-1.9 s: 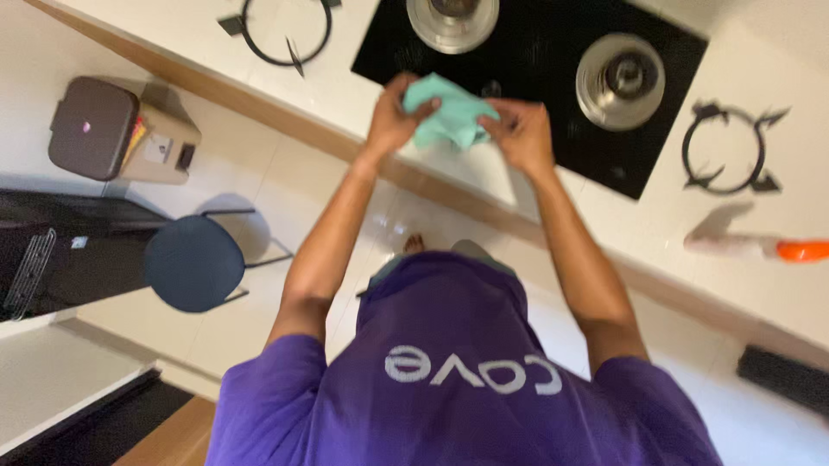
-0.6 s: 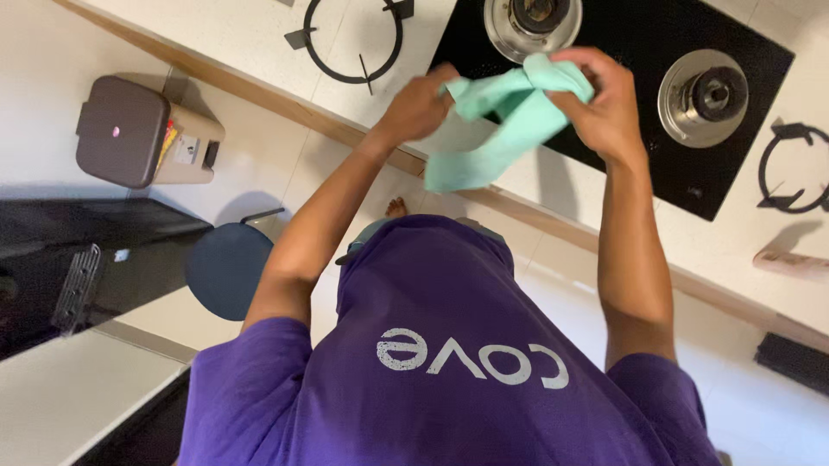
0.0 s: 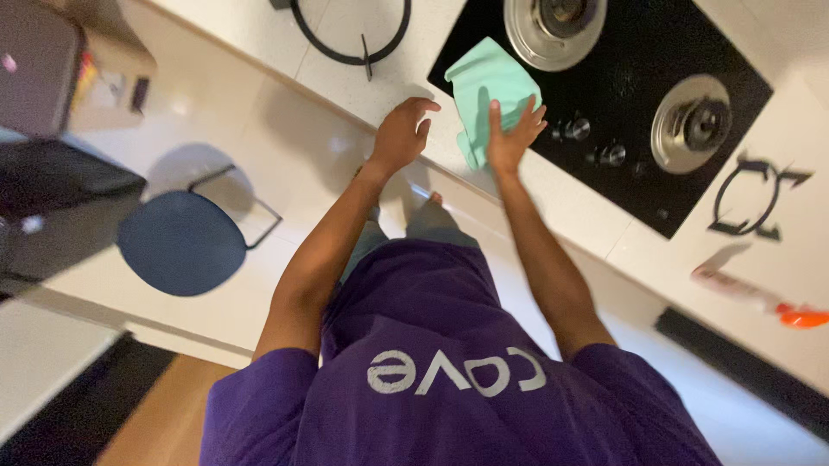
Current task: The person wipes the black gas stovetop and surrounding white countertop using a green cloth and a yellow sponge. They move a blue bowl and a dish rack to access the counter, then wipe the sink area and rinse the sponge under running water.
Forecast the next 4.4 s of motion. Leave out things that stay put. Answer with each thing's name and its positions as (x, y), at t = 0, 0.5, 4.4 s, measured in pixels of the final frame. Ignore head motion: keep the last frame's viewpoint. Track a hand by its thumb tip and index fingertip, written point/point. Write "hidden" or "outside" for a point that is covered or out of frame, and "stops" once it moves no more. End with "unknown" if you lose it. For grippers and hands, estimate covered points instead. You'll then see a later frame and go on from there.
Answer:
mint green cloth: (490, 91) (525, 59) hidden
left hand: (427, 125)/(436, 109) (424, 126)/(433, 118) (435, 98)/(442, 95)
right hand: (491, 106)/(533, 96) (470, 29)/(477, 22) unknown

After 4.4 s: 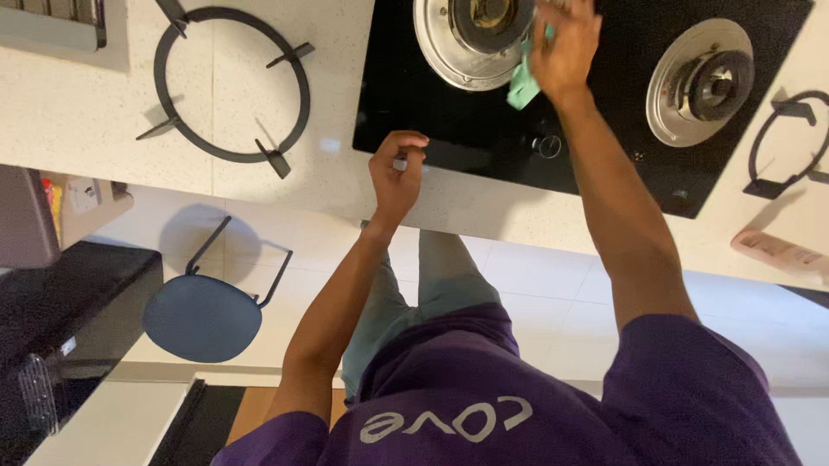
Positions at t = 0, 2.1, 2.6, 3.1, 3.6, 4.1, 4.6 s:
mint green cloth: hidden (544, 58) (598, 195) (557, 168) (509, 137) (545, 176) (525, 124)
left hand: (416, 146)/(422, 144) (440, 137)/(448, 135) (461, 181)/(470, 182) (460, 183)/(467, 184) (449, 180)/(457, 181) (458, 179)/(464, 178) (457, 176)/(464, 176)

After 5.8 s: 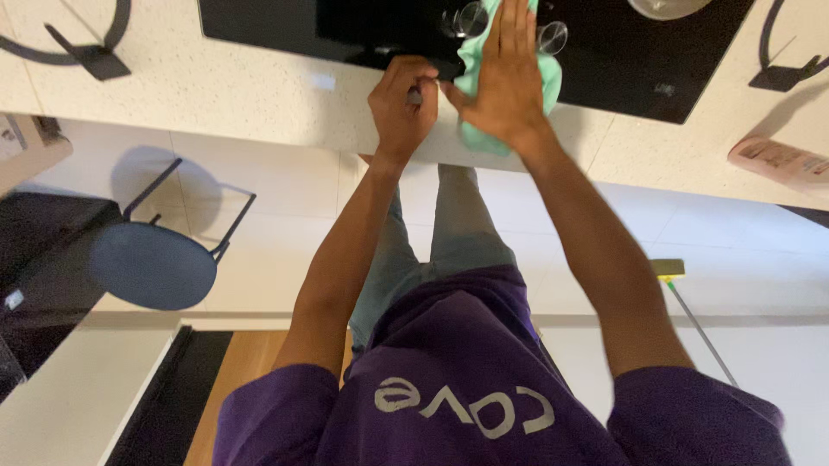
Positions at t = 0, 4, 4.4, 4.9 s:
mint green cloth: (505, 78) (649, 11) (624, 76) (615, 81)
left hand: (425, 72)/(430, 69) (484, 92)/(493, 92) (479, 100)/(489, 101) (485, 85)/(496, 86)
right hand: (453, 87)/(507, 12) (672, 14)/outside (577, 132)/(608, 92) unknown

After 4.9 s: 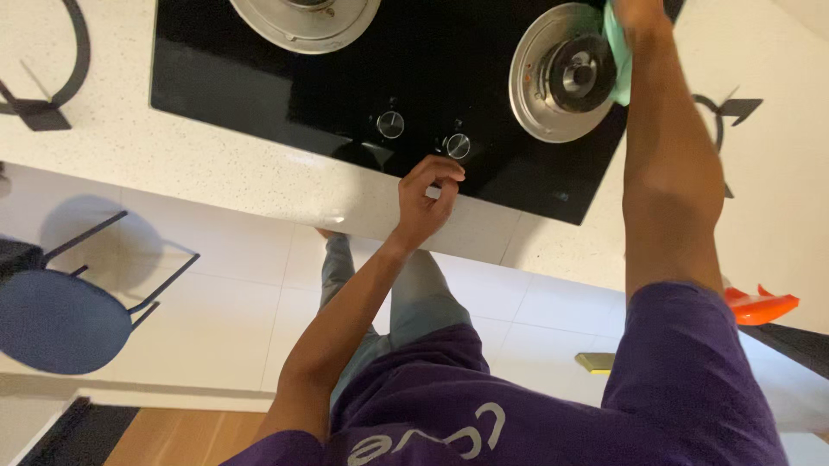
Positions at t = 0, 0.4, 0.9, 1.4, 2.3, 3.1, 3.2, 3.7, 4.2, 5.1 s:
mint green cloth: (557, 173) (552, 176) (544, 181) (550, 125) (523, 111) (545, 156) (533, 157) (487, 243) (346, 243) outside
left hand: (451, 175)/(459, 177) (442, 171)/(450, 174) (433, 184)/(440, 186) (433, 197)/(442, 198) (437, 213)/(447, 214) (438, 215)/(447, 217) (440, 217)/(449, 219) (441, 243)/(443, 222) (300, 189)/(333, 180) outside

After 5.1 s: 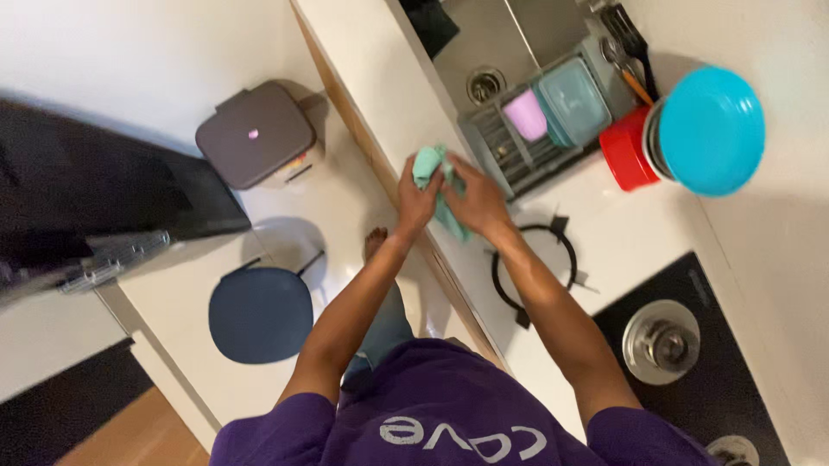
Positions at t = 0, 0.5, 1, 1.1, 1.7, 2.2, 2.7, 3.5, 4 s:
mint green cloth: (438, 184) (424, 154) (428, 155) (428, 151) (441, 174) (529, 356) (566, 392) (640, 412) (638, 407)
yellow sponge: hidden outside (559, 21) (555, 40) (539, 250) (541, 361) (665, 433) (674, 377) (674, 390)
left hand: (439, 167)/(428, 150) (417, 154)/(409, 113) (421, 152)/(415, 113) (422, 149)/(414, 109) (451, 182)/(446, 161) (545, 357)/(547, 345) (586, 402)/(591, 383) (651, 425)/(655, 406) (651, 420)/(654, 398)
right hand: (447, 187)/(452, 152) outside (582, 10)/(577, 15) (580, 37)/(566, 23) (558, 246)/(556, 218) (543, 356)/(547, 346) (662, 432)/(668, 437) (663, 384)/(681, 382) (655, 399)/(682, 388)

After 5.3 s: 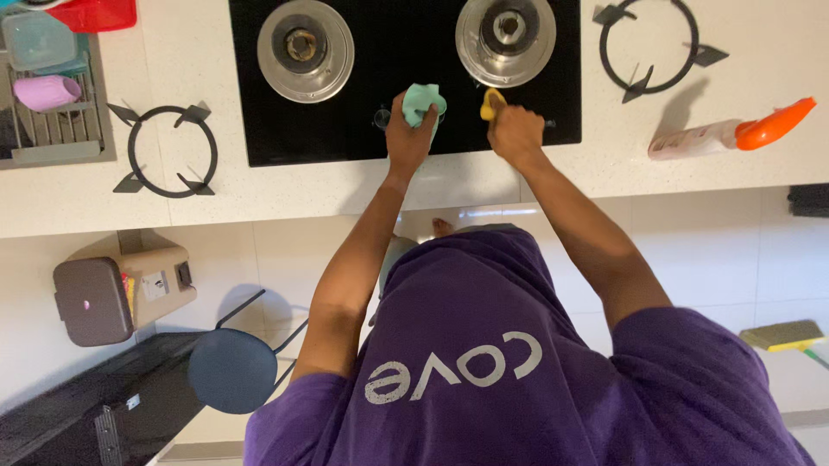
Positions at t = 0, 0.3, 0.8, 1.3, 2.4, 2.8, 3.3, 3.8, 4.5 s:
mint green cloth: (422, 106) (400, 148) (224, 273) (71, 303) (111, 211) (357, 243) (428, 207) (414, 55) (399, 85)
yellow sponge: (492, 104) (480, 114) (212, 153) (21, 141) outside outside outside outside hidden
left hand: (435, 106)/(417, 88) (380, 133)/(384, 125) (188, 277)/(202, 254) (31, 312)/(48, 290) (153, 255)/(59, 203) (337, 268)/(338, 239) (386, 194)/(410, 195) (397, 39)/(376, 22) (410, 87)/(397, 55)
right hand: (496, 119)/(494, 96) (487, 113)/(479, 105) (217, 153)/(211, 138) (24, 125)/(30, 122) (99, 210)/(113, 200) (382, 234)/(357, 234) (428, 216)/(457, 198) (447, 188)/(458, 171) (448, 228)/(448, 214)

